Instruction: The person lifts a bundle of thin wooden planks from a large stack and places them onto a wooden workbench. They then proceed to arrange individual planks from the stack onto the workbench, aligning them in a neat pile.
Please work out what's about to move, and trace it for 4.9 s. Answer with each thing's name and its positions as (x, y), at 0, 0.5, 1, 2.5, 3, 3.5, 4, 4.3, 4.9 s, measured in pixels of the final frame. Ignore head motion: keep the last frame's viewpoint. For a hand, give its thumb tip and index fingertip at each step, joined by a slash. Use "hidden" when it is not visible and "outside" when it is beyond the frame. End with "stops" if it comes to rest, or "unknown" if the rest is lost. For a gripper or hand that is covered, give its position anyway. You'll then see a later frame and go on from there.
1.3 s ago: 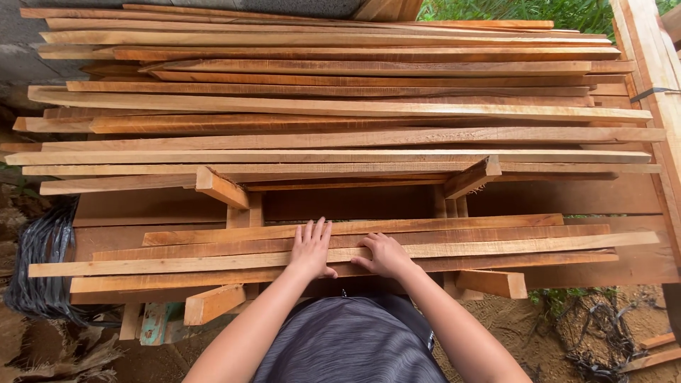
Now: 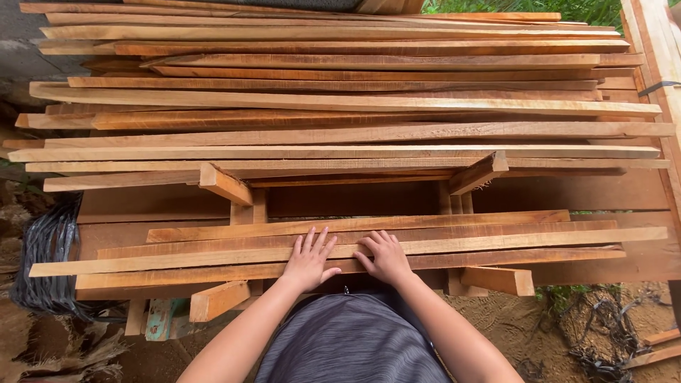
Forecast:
bundle of long pale wooden planks: (340, 155) (340, 155) (340, 155) (340, 155) (344, 155) (353, 126) (354, 235) (349, 231) (345, 241)
left hand: (339, 272)/(333, 239) (342, 289)/(342, 244) (336, 275)/(340, 249) (314, 179)/(303, 151) (289, 174)/(288, 149) (313, 128)/(288, 133) (324, 242)/(309, 231) (326, 245)/(311, 230) (323, 258)/(308, 234)
right hand: (356, 255)/(360, 244) (355, 248)/(361, 233) (347, 236)/(369, 226) (378, 175)/(389, 141) (396, 167)/(394, 141) (409, 131)/(428, 122) (397, 236)/(413, 225) (391, 240)/(404, 224) (390, 241)/(397, 227)

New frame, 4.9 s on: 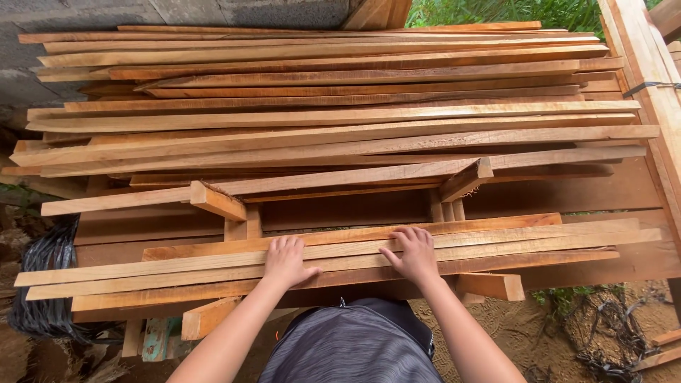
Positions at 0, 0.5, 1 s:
left hand: (317, 270)/(302, 247) (342, 272)/(327, 229) (338, 273)/(325, 229)
right hand: (382, 250)/(389, 236) (351, 256)/(360, 241) (352, 254)/(360, 241)

